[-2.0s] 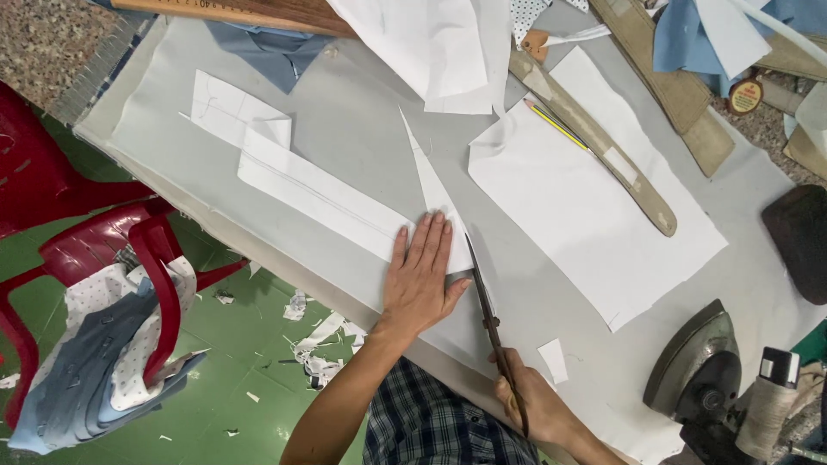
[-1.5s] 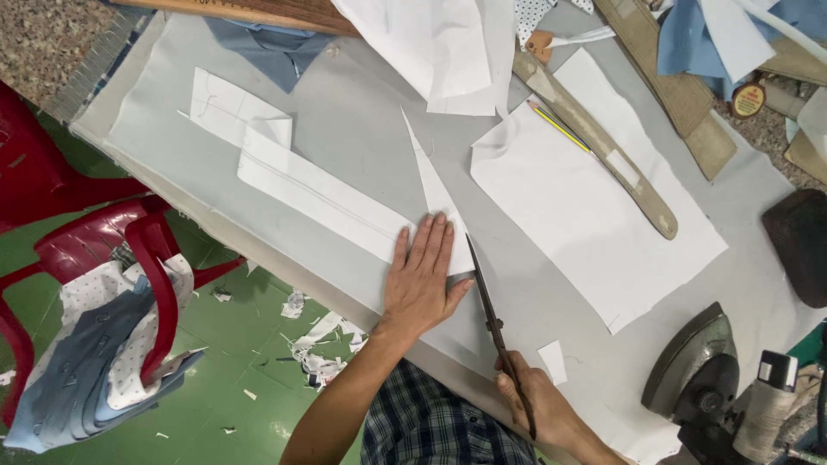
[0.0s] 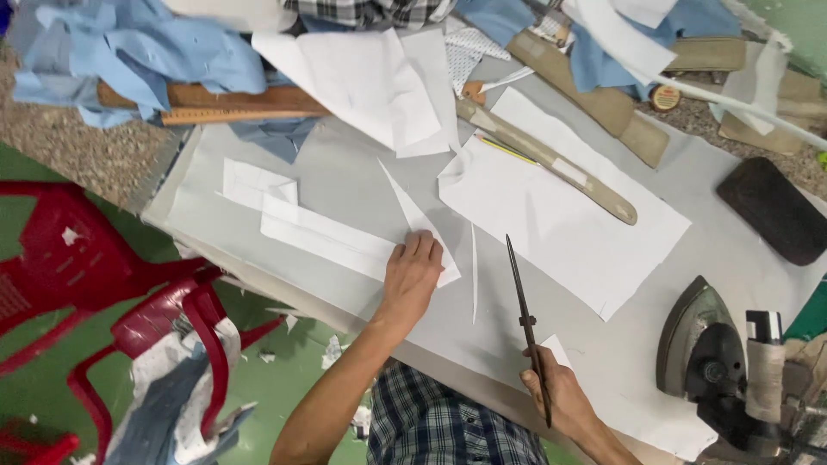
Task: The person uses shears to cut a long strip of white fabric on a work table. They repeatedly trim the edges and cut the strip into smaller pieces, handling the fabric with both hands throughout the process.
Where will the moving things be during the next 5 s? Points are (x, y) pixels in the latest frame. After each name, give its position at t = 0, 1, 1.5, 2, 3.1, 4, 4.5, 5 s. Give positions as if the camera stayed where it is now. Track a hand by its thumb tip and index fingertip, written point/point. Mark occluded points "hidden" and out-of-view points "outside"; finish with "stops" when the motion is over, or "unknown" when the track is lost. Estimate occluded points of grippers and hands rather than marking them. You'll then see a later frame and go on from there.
large dark tailor's shears: (529, 325) (450, 431) (532, 378) (536, 300) (439, 352) (594, 331) (436, 340) (447, 337)
small white fabric piece: (421, 230) (434, 323) (443, 344) (472, 416) (428, 288) (477, 361) (466, 269) (468, 292)
left hand: (436, 266)/(432, 247) (434, 281)/(433, 276) (438, 301)/(441, 296) (461, 377)/(463, 373) (440, 258)/(450, 256) (463, 324)/(457, 316) (449, 234)/(446, 235) (450, 252)/(442, 259)
right hand: (523, 370)/(524, 357) outside/(441, 456) (459, 421)/(485, 387) (477, 383)/(501, 345) (408, 430)/(408, 370) (485, 337)/(528, 331) (399, 429)/(414, 347) (414, 419)/(411, 358)

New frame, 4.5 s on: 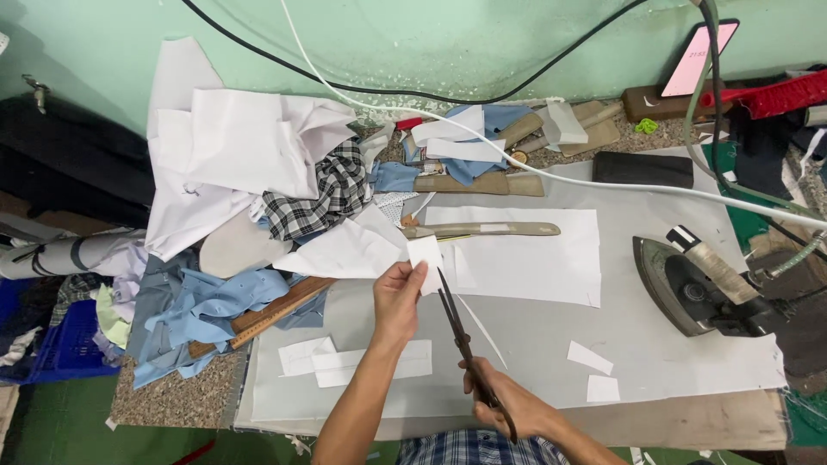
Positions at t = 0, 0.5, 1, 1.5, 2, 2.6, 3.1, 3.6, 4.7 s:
large dark tailor's shears: (464, 344) (464, 331) (472, 330) (480, 337) (541, 327) (570, 343) (578, 314) (505, 277) (604, 348)
small white fabric piece: (425, 264) (434, 276) (444, 283) (436, 300) (451, 296) (509, 191) (549, 190) stops
long white fabric strip: (351, 364) (351, 364) (351, 364) (351, 364) (351, 364) (351, 364) (351, 364) (360, 356) (424, 369)
left hand: (423, 269)/(422, 271) (431, 279)/(429, 285) (441, 283)/(438, 291) (441, 292)/(434, 299) (452, 291)/(453, 294) (512, 188)/(509, 193) (435, 278)/(431, 264) (453, 378)/(421, 352) (452, 266)/(442, 280)
right hand: (470, 406)/(460, 368) (467, 382)/(459, 371) (475, 382)/(466, 366) (483, 382)/(489, 385) (523, 366)/(535, 364) (551, 376)/(564, 380) (564, 349)/(588, 341) (522, 309)/(528, 278) (595, 389)/(620, 376)

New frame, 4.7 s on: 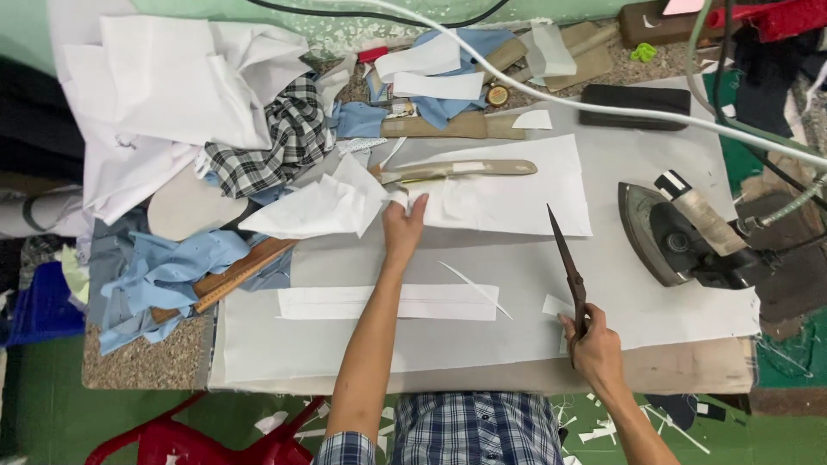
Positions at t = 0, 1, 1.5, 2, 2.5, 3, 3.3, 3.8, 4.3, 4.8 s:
large dark tailor's shears: (575, 282) (518, 274) (574, 260) (596, 325) (590, 373) (562, 389) (552, 390) stops
long white fabric strip: (394, 302) (394, 304) (373, 310) (379, 327) (395, 343) (402, 341) stops
left hand: (425, 198)/(415, 213) (384, 321)/(377, 296) (519, 307)/(490, 272) (501, 353)/(460, 331) (477, 394)/(462, 392) (500, 382)/(508, 377) stops
right hand: (562, 320)/(587, 308) (522, 314)/(536, 295) (579, 298)/(595, 278) (635, 356)/(634, 352) (636, 396)/(621, 376) (595, 418)/(590, 416) (580, 418)/(576, 414) (572, 422)/(576, 416) (569, 418)/(577, 414) (573, 413)/(586, 405)

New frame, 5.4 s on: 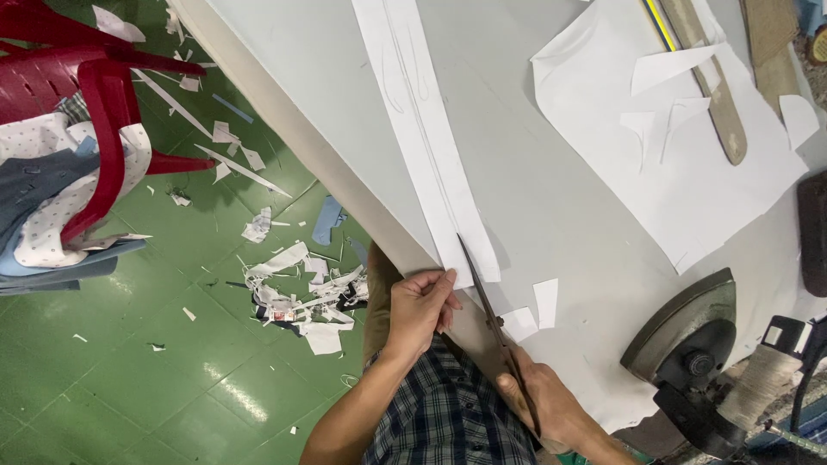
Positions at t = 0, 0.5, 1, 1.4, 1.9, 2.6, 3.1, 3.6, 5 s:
large dark tailor's shears: (496, 325) (485, 292) (481, 291) (482, 289) (468, 249) (463, 214) (459, 197) (443, 151) (436, 113)
long white fabric strip: (421, 127) (420, 118) (416, 101) (416, 102) (410, 93) (413, 81) (413, 65) (410, 58) (399, 28)
left hand: (451, 275)/(458, 284) (456, 280)/(459, 295) (430, 195)/(412, 146) (431, 193)/(411, 144) (430, 190)/(411, 143) (405, 104)/(377, 45) (408, 88)/(383, 30) (407, 87)/(382, 30) outside
right hand: (501, 374)/(494, 360) (490, 343)/(487, 335) (486, 341)/(486, 339) (479, 335)/(480, 344) (463, 296)/(468, 295) (461, 259)/(464, 276) (457, 233)/(459, 259) (432, 187)/(439, 213) (431, 141)/(435, 174)

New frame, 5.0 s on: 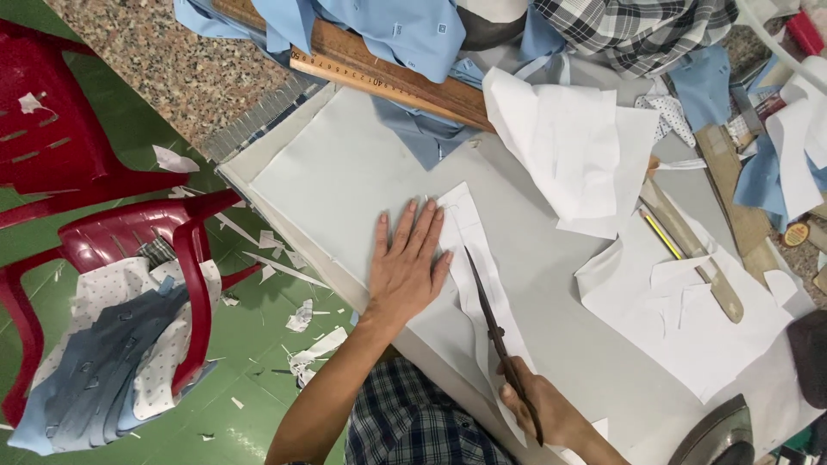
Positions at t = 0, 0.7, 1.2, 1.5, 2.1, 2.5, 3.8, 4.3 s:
large dark tailor's shears: (496, 335) (487, 306) (487, 294) (481, 283) (518, 278) (584, 360) outside outside
long white fabric strip: (473, 297) (468, 301) (469, 304) (466, 302) (475, 316) (474, 322) outside (555, 374)
narrow white fabric offcut strip: hidden hidden hidden hidden (508, 304) (507, 388) stops
left hand: (451, 254)/(435, 208) (451, 253)/(435, 207) (451, 253)/(434, 207) (451, 252)/(434, 206) (450, 255)/(433, 207) (445, 242)/(418, 201) outside outside
right hand: (502, 383)/(495, 379) (487, 349)/(490, 353) (488, 340)/(489, 339) (480, 329)/(485, 323) (508, 327)/(518, 322) (550, 400)/(573, 385) outside (608, 455)/(635, 438)

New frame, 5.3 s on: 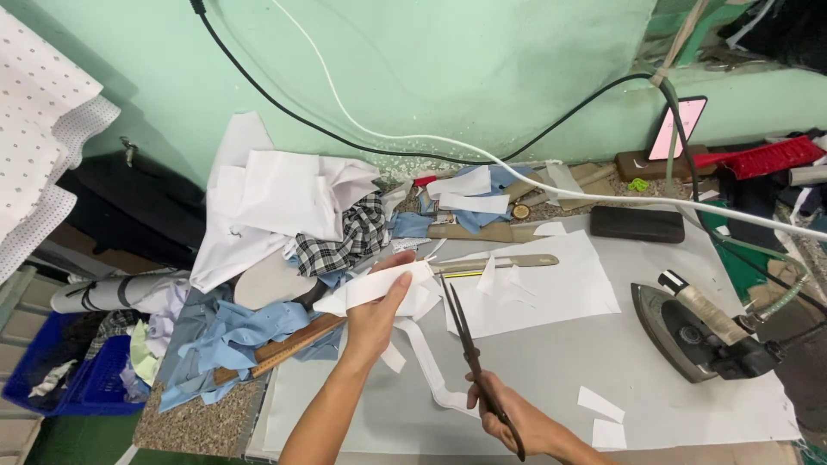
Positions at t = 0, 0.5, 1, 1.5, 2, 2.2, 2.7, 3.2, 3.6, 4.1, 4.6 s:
large dark tailor's shears: (472, 355) (466, 344) (467, 344) (465, 345) (524, 269) (528, 280) (466, 352) stops
long white fabric strip: (384, 283) (401, 292) (403, 293) (402, 298) (427, 338) (408, 327) (410, 321) stops
left hand: (409, 279)/(409, 256) (421, 288)/(423, 278) (422, 292)/(423, 285) (418, 295)/(420, 288) (450, 336)/(450, 308) (429, 319)/(431, 294) (428, 317)/(431, 301) (431, 312)/(431, 299) (432, 312)/(432, 303) stops
right hand: (489, 417)/(465, 384) (475, 396)/(463, 378) (461, 395)/(466, 383) (458, 395)/(463, 384) (474, 335)/(491, 304) (499, 331)/(505, 311) (461, 425)/(457, 377) (455, 412)/(462, 381) stops

